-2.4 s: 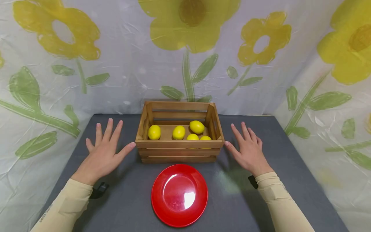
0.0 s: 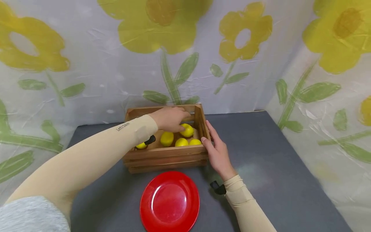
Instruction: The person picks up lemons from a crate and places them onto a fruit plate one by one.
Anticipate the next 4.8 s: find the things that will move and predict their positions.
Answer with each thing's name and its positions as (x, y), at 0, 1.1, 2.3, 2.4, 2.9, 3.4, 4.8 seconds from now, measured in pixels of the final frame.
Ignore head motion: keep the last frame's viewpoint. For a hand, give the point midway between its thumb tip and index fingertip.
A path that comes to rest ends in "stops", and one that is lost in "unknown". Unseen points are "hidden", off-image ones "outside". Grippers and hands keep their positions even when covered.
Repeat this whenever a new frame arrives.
yellow lemon: (187, 130) (189, 132) (189, 132) (189, 133) (188, 133) (187, 131) (167, 182)
left hand: (185, 124) (189, 129) (190, 130) (190, 131) (189, 131) (187, 129) (166, 184)

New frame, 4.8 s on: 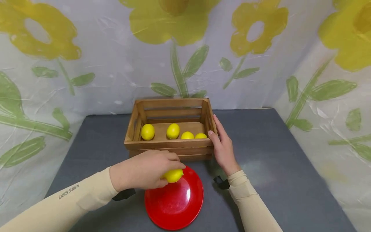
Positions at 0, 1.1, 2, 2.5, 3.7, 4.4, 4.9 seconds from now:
yellow lemon: (173, 175) (167, 181) stops
left hand: (172, 177) (166, 184) (172, 180) (186, 139) (199, 134) (200, 136) (201, 137)

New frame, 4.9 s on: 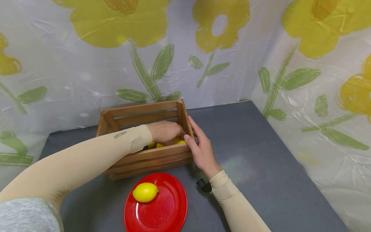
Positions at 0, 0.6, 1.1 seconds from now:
yellow lemon: (180, 142) (177, 140) (169, 134)
left hand: (179, 140) (175, 139) (167, 135)

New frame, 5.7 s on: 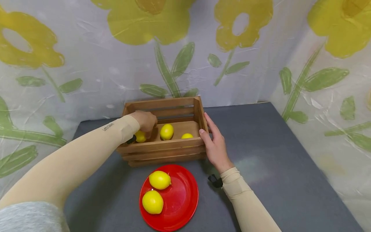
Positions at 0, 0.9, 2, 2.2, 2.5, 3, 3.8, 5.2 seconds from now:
yellow lemon: (140, 136) (140, 136) (143, 137) (143, 137) (147, 134) (149, 123) (162, 162) (174, 200)
left hand: (149, 132) (143, 138) (141, 138) (141, 139) (145, 133) (149, 125) (163, 165) (173, 202)

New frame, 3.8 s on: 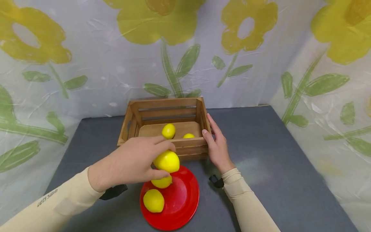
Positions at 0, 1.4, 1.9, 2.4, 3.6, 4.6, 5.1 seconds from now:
yellow lemon: (167, 161) (176, 199) (180, 188) stops
left hand: (168, 164) (175, 202) (184, 171) (186, 114) (192, 130) stops

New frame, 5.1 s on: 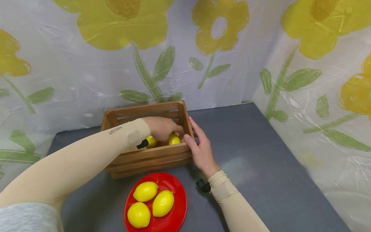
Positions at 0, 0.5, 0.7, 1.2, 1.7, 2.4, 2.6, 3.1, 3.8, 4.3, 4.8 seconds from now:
yellow lemon: (174, 140) (165, 130) (161, 127) (165, 145) (170, 176) (168, 180) (168, 181) (165, 188) stops
left hand: (172, 140) (164, 133) (160, 131) (164, 150) (169, 176) (167, 180) (166, 181) (164, 188) (164, 181) (159, 131) (153, 121)

